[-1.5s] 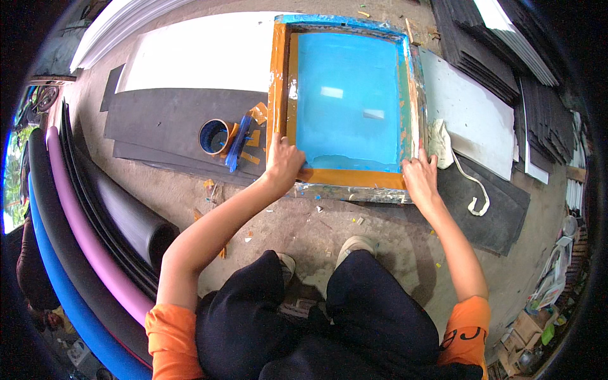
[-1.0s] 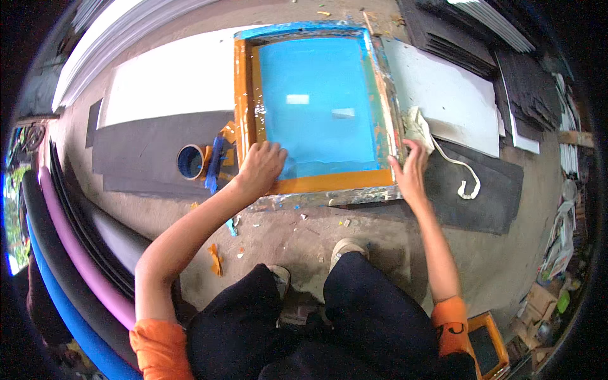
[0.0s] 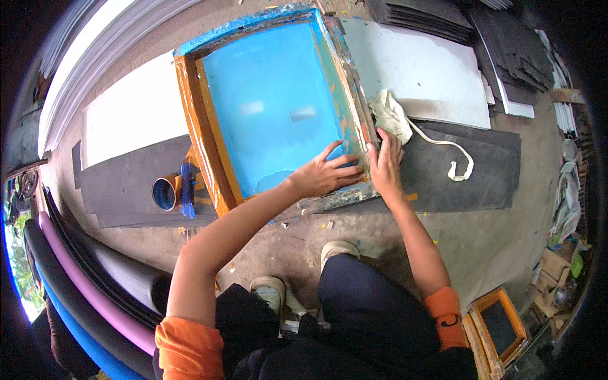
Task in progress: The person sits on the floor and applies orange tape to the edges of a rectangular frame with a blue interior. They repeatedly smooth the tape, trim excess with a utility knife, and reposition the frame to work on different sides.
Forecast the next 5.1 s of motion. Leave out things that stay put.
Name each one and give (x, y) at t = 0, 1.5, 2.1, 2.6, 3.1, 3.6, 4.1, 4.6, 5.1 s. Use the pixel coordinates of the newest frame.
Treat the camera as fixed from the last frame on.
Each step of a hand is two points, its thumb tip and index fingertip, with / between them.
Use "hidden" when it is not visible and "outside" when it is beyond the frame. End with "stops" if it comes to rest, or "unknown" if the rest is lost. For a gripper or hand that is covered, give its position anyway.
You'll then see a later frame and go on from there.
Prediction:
strip of orange tape: (359, 179) (359, 179) (359, 179) (359, 179) (359, 179) (359, 179) (359, 179) (359, 179) (333, 185)
left hand: (343, 182)/(364, 176) (334, 188)/(359, 180) (329, 179)/(351, 163) (334, 191)/(354, 172) (342, 188)/(362, 169) (346, 172)/(350, 136) (347, 168)/(354, 136) (349, 166)/(347, 158) (347, 171)/(344, 160)

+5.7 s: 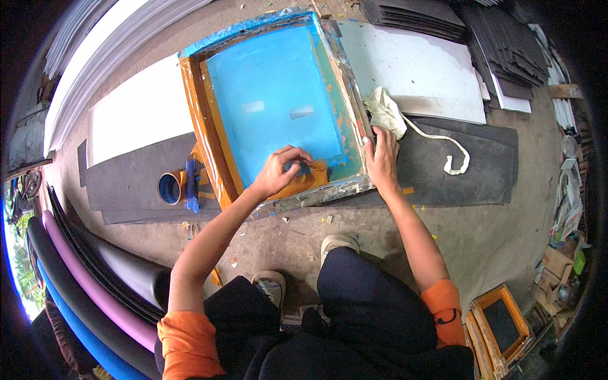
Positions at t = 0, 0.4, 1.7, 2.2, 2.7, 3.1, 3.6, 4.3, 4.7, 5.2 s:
strip of orange tape: (302, 182) (299, 182) (281, 182) stops
white cloth rag with a long strip: (386, 114) (386, 114) (386, 114) (386, 114) (378, 112) (342, 114) (343, 124) (338, 121) (332, 101) (330, 88)
left hand: (299, 169)/(309, 169) (298, 163)/(299, 153) (344, 161)/(346, 133) (340, 137)/(336, 109) (305, 151)/(297, 124) (279, 157)/(250, 129) stops

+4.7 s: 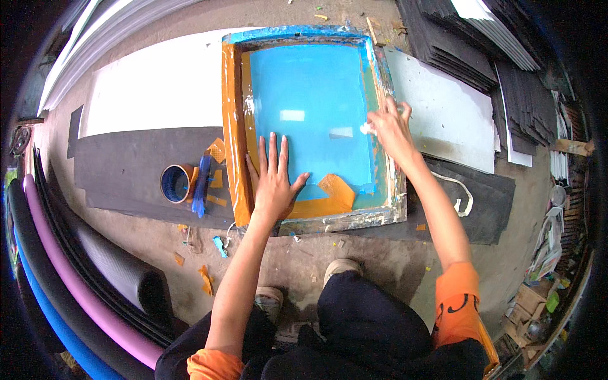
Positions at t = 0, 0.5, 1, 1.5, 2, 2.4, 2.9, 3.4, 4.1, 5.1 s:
wooden screen-printing frame with blue mesh: (313, 124) (313, 124) (313, 124) (310, 123) (323, 112) (332, 73) (431, 114) (399, 142) (395, 149) (428, 98)
white cloth rag with a long strip: (369, 128) (369, 114) (414, 164) (438, 190) stops
right hand: (377, 124)/(372, 121) (373, 105)/(371, 100) (414, 195)/(412, 185) (401, 182)/(407, 170) (382, 192)/(390, 177) (418, 163)/(419, 151) (520, 102)/(458, 74) (438, 116)/(428, 111) (424, 143)/(412, 128) (492, 153)/(518, 127)

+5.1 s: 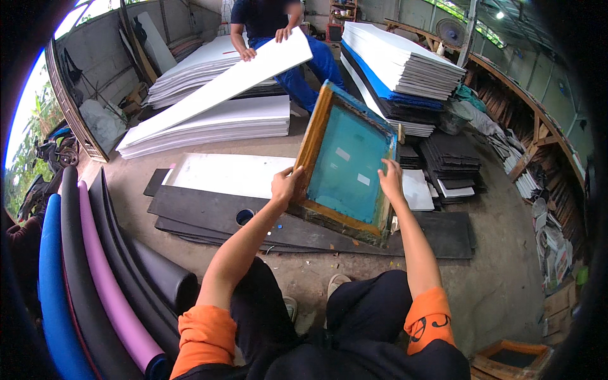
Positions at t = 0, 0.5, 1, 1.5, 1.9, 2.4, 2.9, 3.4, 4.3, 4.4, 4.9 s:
wooden screen-printing frame with blue mesh: (347, 163) (322, 182) (319, 205) stops
left hand: (300, 169)/(297, 170) (276, 193)/(276, 199) (287, 217)/(283, 206) (323, 241)/(338, 233) (340, 241)/(354, 237) (346, 236)/(357, 230) (345, 235)/(357, 234) (332, 238)/(346, 230) (343, 238)/(355, 236) (344, 238)/(355, 236) (349, 239)/(353, 235)
right hand: (378, 171)/(385, 156) (366, 205)/(377, 200) (362, 222)/(369, 217) stops

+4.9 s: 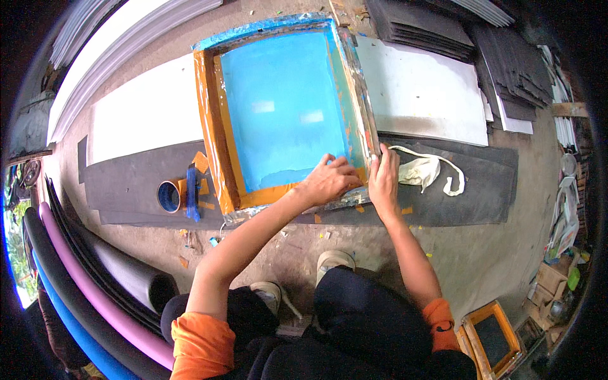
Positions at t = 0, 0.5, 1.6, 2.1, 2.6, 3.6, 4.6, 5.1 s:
strip of orange tape: (282, 193) (282, 193) (282, 193) (282, 193) (282, 193) (282, 193) (282, 193) (314, 179)
left hand: (347, 187)/(354, 179) (344, 183)/(350, 167) (338, 190)/(360, 185) (343, 189)/(355, 182) (346, 183)/(364, 176) (241, 197)/(216, 178) (231, 202)/(217, 182) (239, 203)/(237, 195)

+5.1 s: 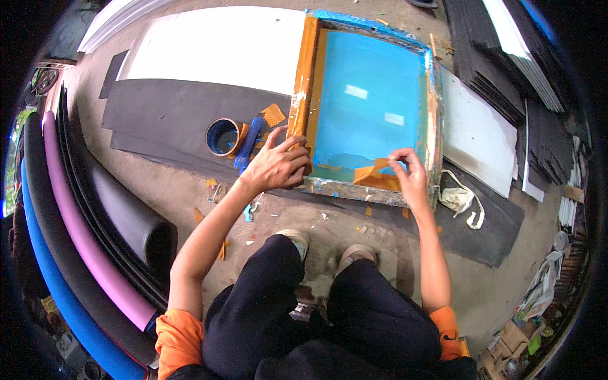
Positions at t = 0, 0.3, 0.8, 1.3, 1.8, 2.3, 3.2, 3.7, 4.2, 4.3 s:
strip of orange tape: (377, 175) (419, 174) (509, 167) (580, 244) (513, 224) (454, 172) (446, 164) (412, 172) stops
left hand: (304, 171)/(304, 163) (318, 174)/(311, 165) (361, 141)/(356, 124) (528, 250)/(553, 183) (486, 253)/(490, 220) (405, 172)/(401, 155) (458, 160)/(452, 133) (416, 142)/(409, 136) (412, 144)/(405, 131) (415, 146)/(410, 131)
right hand: (390, 162)/(393, 158) (454, 161)/(455, 160) (536, 152)/(545, 148) unknown

